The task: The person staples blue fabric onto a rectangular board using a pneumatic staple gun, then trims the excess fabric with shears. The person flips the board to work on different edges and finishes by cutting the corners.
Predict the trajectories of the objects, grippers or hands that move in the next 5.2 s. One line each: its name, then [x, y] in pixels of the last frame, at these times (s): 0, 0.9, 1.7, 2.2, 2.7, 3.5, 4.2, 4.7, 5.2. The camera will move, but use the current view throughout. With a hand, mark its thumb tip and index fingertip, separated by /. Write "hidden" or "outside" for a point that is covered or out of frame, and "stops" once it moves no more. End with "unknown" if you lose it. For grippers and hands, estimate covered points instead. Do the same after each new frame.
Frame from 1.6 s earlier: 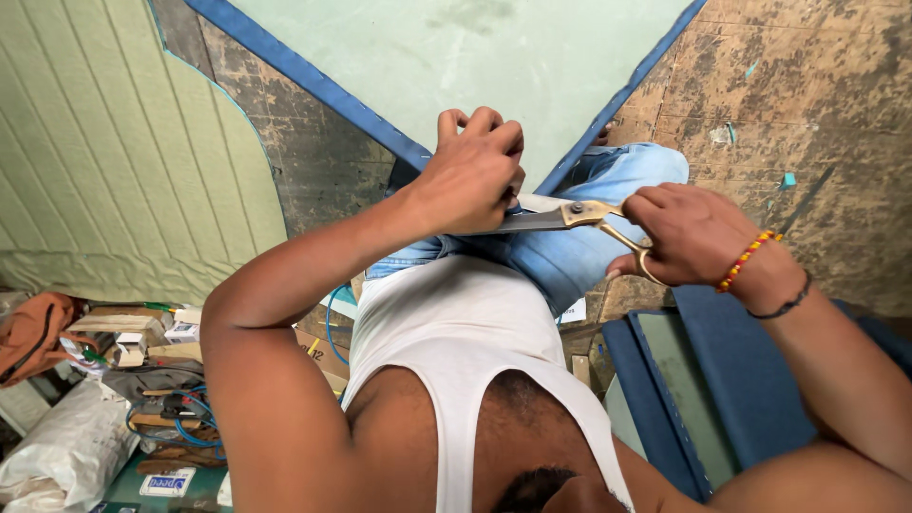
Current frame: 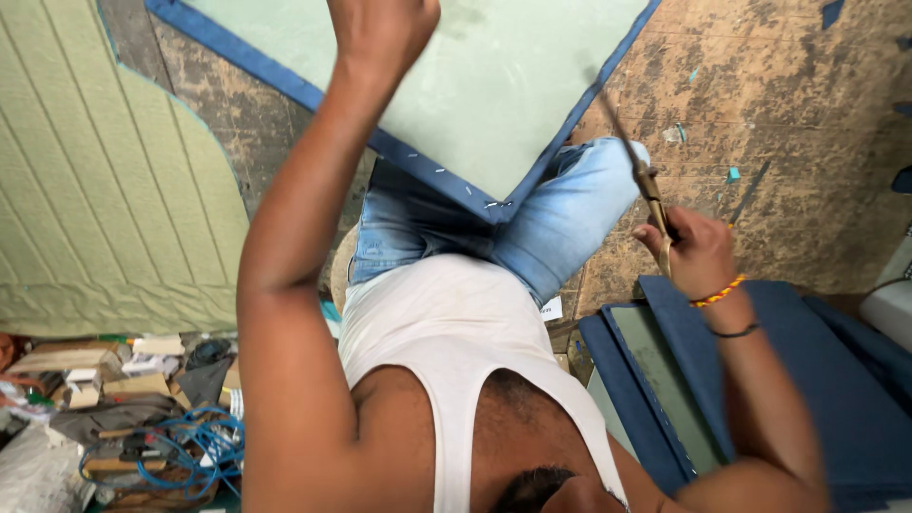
green board covered in blue fabric: [428, 36] [445, 14] [440, 18] [540, 37] [560, 92] [519, 65] [556, 115] [539, 98] [538, 97]
large brass-handled shears: [644, 178] [704, 49] outside [810, 197] [702, 291] [643, 272] [648, 367] [680, 365] [689, 312]
left hand: [470, 10]/outside [393, 171]/[347, 146] [328, 116]/[325, 114] [343, 13]/outside outside/[434, 1] outside [639, 277]/[676, 261] [675, 255]/[679, 254] [685, 248]/[688, 256]
right hand: [635, 233]/[663, 236] [654, 41]/[651, 55] outside [734, 175]/[758, 171] [654, 249]/[665, 258] [601, 227]/[604, 244] [603, 374]/[618, 390] [640, 391]/[676, 412] [654, 349]/[699, 358]

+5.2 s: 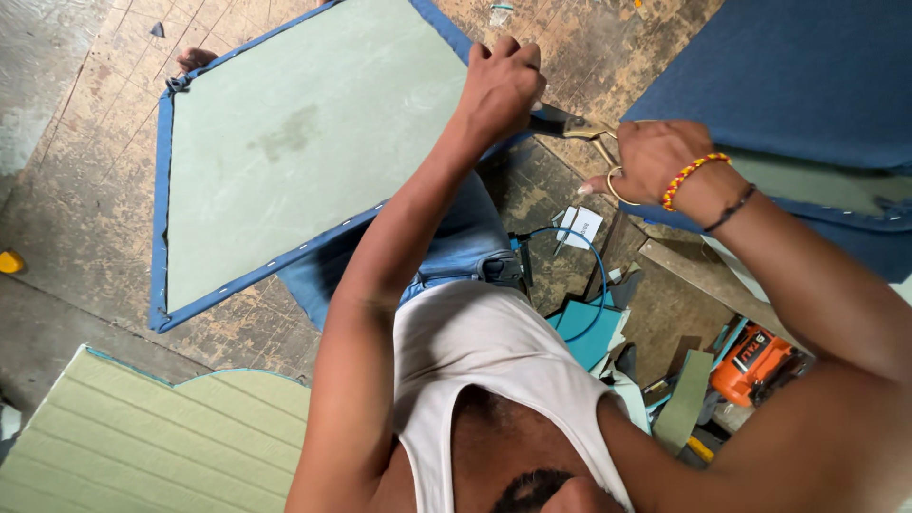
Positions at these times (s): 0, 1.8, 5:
green board covered in blue fabric: [321, 140] [326, 135] [324, 100]
large brass-handled shears: [576, 128] [606, 69] hidden
right hand: [583, 187]/[637, 146] [607, 102]/[606, 126] unknown

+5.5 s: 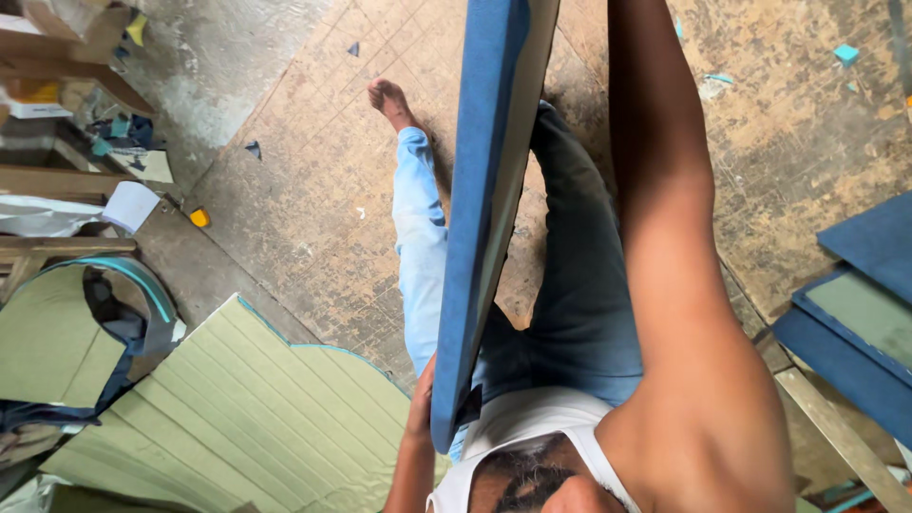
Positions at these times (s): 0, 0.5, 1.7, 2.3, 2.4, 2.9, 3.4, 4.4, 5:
green board covered in blue fabric: [496, 178] [482, 143] [431, 253] [451, 281] [453, 282] [442, 257] stops
large brass-handled shears: hidden outside [538, 374] [518, 377] [516, 373] [484, 355] [496, 356] [442, 337] [437, 337]
left hand: [439, 375]/[449, 332] [454, 361]/[421, 301] [345, 313]/[303, 276] [410, 346]/[394, 324] [409, 350]/[407, 334] [371, 323]/[376, 317] [385, 313]/[381, 304] [378, 294]/[373, 287] [394, 289]/[397, 282]

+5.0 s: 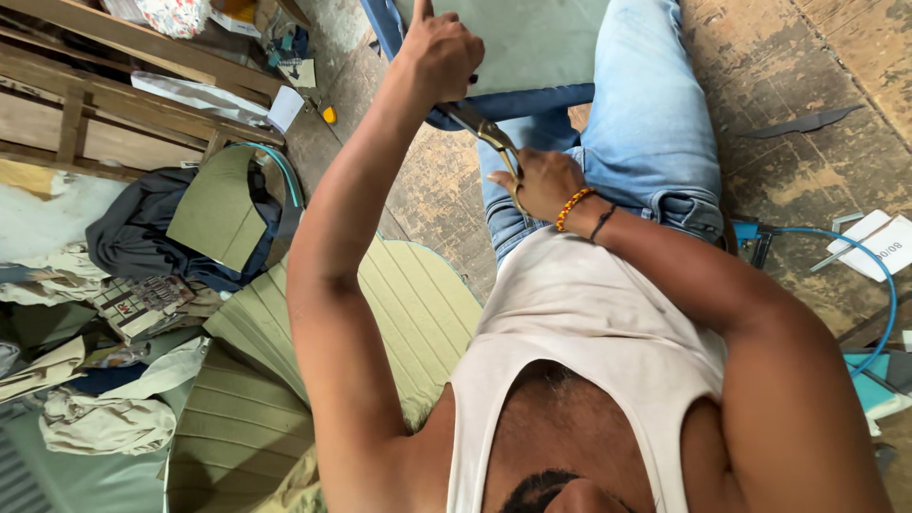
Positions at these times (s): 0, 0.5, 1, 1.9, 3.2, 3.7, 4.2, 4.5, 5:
green board covered in blue fabric: [506, 21] outside outside outside outside outside outside outside outside
large brass-handled shears: [492, 134] [493, 115] [503, 118] [557, 94] [655, 83] [697, 90] [709, 61] outside outside
left hand: [456, 81]/[459, 73] [465, 69]/[479, 59] [507, 58]/[511, 45] outside outside outside outside outside outside/[328, 6]
right hand: [491, 179]/[527, 174] [486, 164]/[527, 156] [496, 174]/[534, 160] [545, 139]/[576, 153] [630, 143]/[652, 165] [651, 153]/[688, 157] [659, 122]/[679, 137] [613, 31]/[616, 37] outside

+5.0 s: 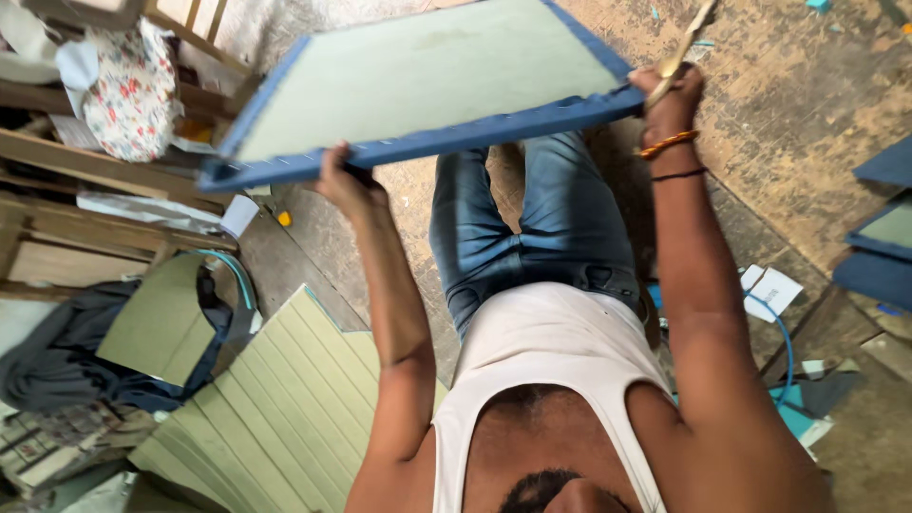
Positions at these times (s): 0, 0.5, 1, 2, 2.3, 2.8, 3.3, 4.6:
green board covered in blue fabric: [435, 83] [543, 104] [551, 109] [499, 147] [458, 169] [447, 152] [454, 147] [451, 157]
large brass-handled shears: [684, 46] outside [812, 4] [772, 63] [680, 47] [605, 54] [684, 75] [694, 165]
left hand: [344, 145]/[309, 151] [496, 187]/[506, 193] [455, 238]/[463, 224] [421, 236]/[396, 221] [433, 262]/[390, 260] [493, 212]/[462, 238] [532, 192]/[482, 217] [626, 157]/[629, 153]
right hand: [629, 64]/[660, 54] outside [760, 16]/outside [725, 44]/[752, 40] [639, 36]/[648, 39] [574, 77]/[577, 81] [661, 129]/[680, 131] [733, 217]/[773, 163]

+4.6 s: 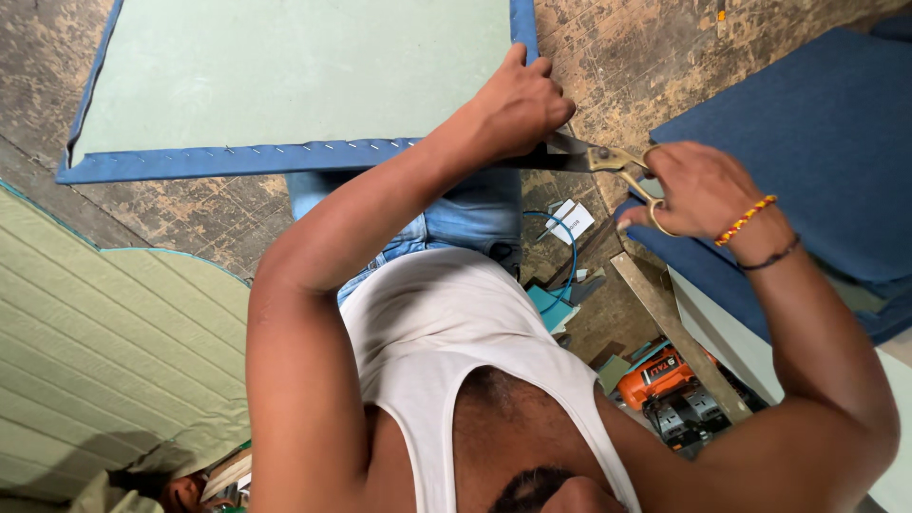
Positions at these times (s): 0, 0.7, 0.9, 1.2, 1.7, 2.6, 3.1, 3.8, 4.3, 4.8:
green board covered in blue fabric: [306, 50] [295, 48] [297, 46] [293, 45] [291, 35] [348, 31] outside outside [120, 81] [114, 84]
large brass-handled shears: [601, 157] [589, 148] [578, 149] [578, 148] [651, 153] [551, 205] [538, 196] [535, 170] [528, 158] [529, 153]
left hand: [538, 121]/[542, 118] [552, 133]/[550, 120] [555, 134]/[554, 121] [572, 106]/[571, 91] outside [519, 119]/[525, 89] outside outside outside [7, 359]/[12, 369]
right hand: [623, 224]/[664, 178] [609, 194]/[651, 167] [596, 200]/[638, 164] [595, 189]/[635, 177] [635, 182]/[641, 202] [543, 199]/[536, 220] [526, 197]/[518, 216] [518, 172]/[514, 193] [513, 163]/[513, 186] [514, 160]/[516, 181]

